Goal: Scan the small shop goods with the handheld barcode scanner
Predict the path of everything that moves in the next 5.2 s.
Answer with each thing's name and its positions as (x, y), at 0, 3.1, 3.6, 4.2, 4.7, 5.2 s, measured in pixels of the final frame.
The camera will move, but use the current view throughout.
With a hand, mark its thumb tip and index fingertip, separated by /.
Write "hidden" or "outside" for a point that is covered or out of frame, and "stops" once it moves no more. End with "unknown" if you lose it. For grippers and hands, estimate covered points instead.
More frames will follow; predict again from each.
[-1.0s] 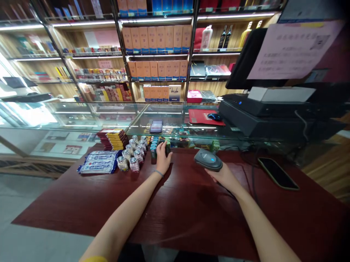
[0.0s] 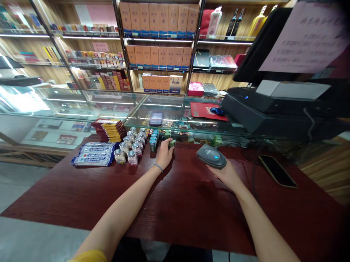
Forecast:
gray handheld barcode scanner: (212, 156) hidden (242, 149) (209, 157) (205, 159) (205, 160)
small green gum pack: (172, 145) (219, 146) stops
small green gum pack: hidden (168, 138) (168, 138) (168, 138) (169, 140) (174, 144)
left hand: (172, 148)/(172, 140) (219, 151)/(215, 143) (193, 144)/(190, 137) (170, 143)/(167, 131) (170, 144)/(168, 135) (174, 143)/(172, 135)

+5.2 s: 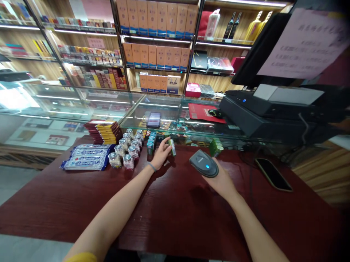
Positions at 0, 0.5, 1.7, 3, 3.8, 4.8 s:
gray handheld barcode scanner: (204, 164) (192, 173) (249, 152) (262, 152) (228, 155) (203, 162)
small green gum pack: (172, 147) (174, 150) (201, 157) (220, 154) stops
small green gum pack: hidden hidden (167, 139) (167, 139) (164, 140) (171, 147)
left hand: (173, 146)/(170, 138) (174, 148)/(173, 139) (203, 160)/(200, 156) (216, 160)/(214, 154) (170, 144)/(165, 135) (170, 146)/(169, 139)
right hand: (202, 173)/(204, 164) (199, 181)/(196, 171) (241, 159)/(243, 154) (252, 159)/(255, 156) (222, 162)/(225, 155) (202, 171)/(205, 163)

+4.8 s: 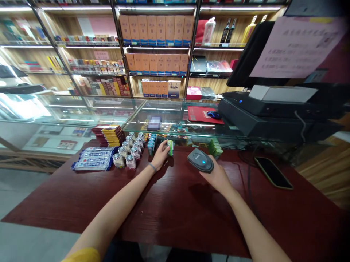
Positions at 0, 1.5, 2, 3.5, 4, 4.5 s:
gray handheld barcode scanner: (200, 161) (211, 156) (248, 150) (257, 150) (228, 145) (194, 153)
small green gum pack: (171, 148) (176, 155) (206, 160) (220, 159) stops
left hand: (170, 147)/(168, 140) (177, 157)/(173, 150) (206, 165)/(205, 154) (210, 161)/(206, 154) (161, 151)/(156, 144) (152, 154)/(148, 141)
right hand: (200, 170)/(202, 162) (210, 165)/(212, 157) (238, 156)/(240, 156) (245, 156)/(249, 159) (219, 153)/(223, 151) (188, 161)/(192, 153)

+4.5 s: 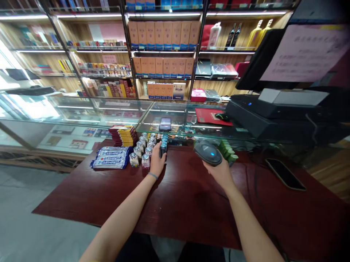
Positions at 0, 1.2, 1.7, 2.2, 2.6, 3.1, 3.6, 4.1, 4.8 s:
gray handheld barcode scanner: (208, 153) (192, 168) (199, 165) (206, 161) (239, 152) (280, 156) (292, 159) (289, 158) (283, 159)
small blue-green gum pack: (163, 149) (169, 153) (168, 153) (171, 155) (190, 162) (227, 164) (232, 162) (214, 148) (214, 145)
left hand: (165, 153)/(162, 142) (167, 151)/(168, 144) (167, 150)/(169, 144) (172, 153)/(170, 148) (191, 165)/(188, 160) (226, 168)/(225, 164) (232, 167)/(230, 162) (215, 151)/(213, 148) (215, 145)/(214, 144)
right hand: (203, 161)/(206, 153) (195, 176)/(195, 162) unknown

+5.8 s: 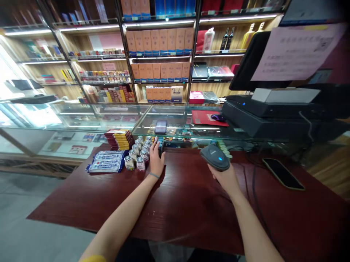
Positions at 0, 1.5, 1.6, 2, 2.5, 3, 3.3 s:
gray handheld barcode scanner: hidden (190, 173) (193, 169) (216, 156) (250, 153) (262, 154) (261, 155)
small blue-green gum pack: (160, 148) (164, 155) (166, 154) (176, 156) (201, 152) (213, 145) (214, 144)
left hand: (163, 151)/(160, 142) (162, 149)/(163, 143) (163, 150)/(164, 144) (176, 157)/(172, 152) (201, 155)/(200, 151) (212, 148)/(210, 143) (212, 147)/(211, 144)

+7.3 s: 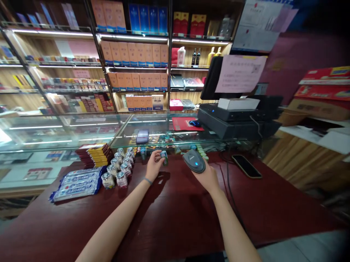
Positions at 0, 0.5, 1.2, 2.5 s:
gray handheld barcode scanner: (194, 161) (219, 155) (223, 155) (184, 164)
small blue-green gum pack: (165, 157) (193, 153) (194, 152) hidden
left hand: (165, 158)/(161, 152) (193, 155)/(192, 150) (194, 154)/(192, 151) (145, 157)/(140, 150)
right hand: (194, 168)/(196, 161) (213, 162)/(215, 157) (217, 161)/(220, 158) (178, 170)/(180, 165)

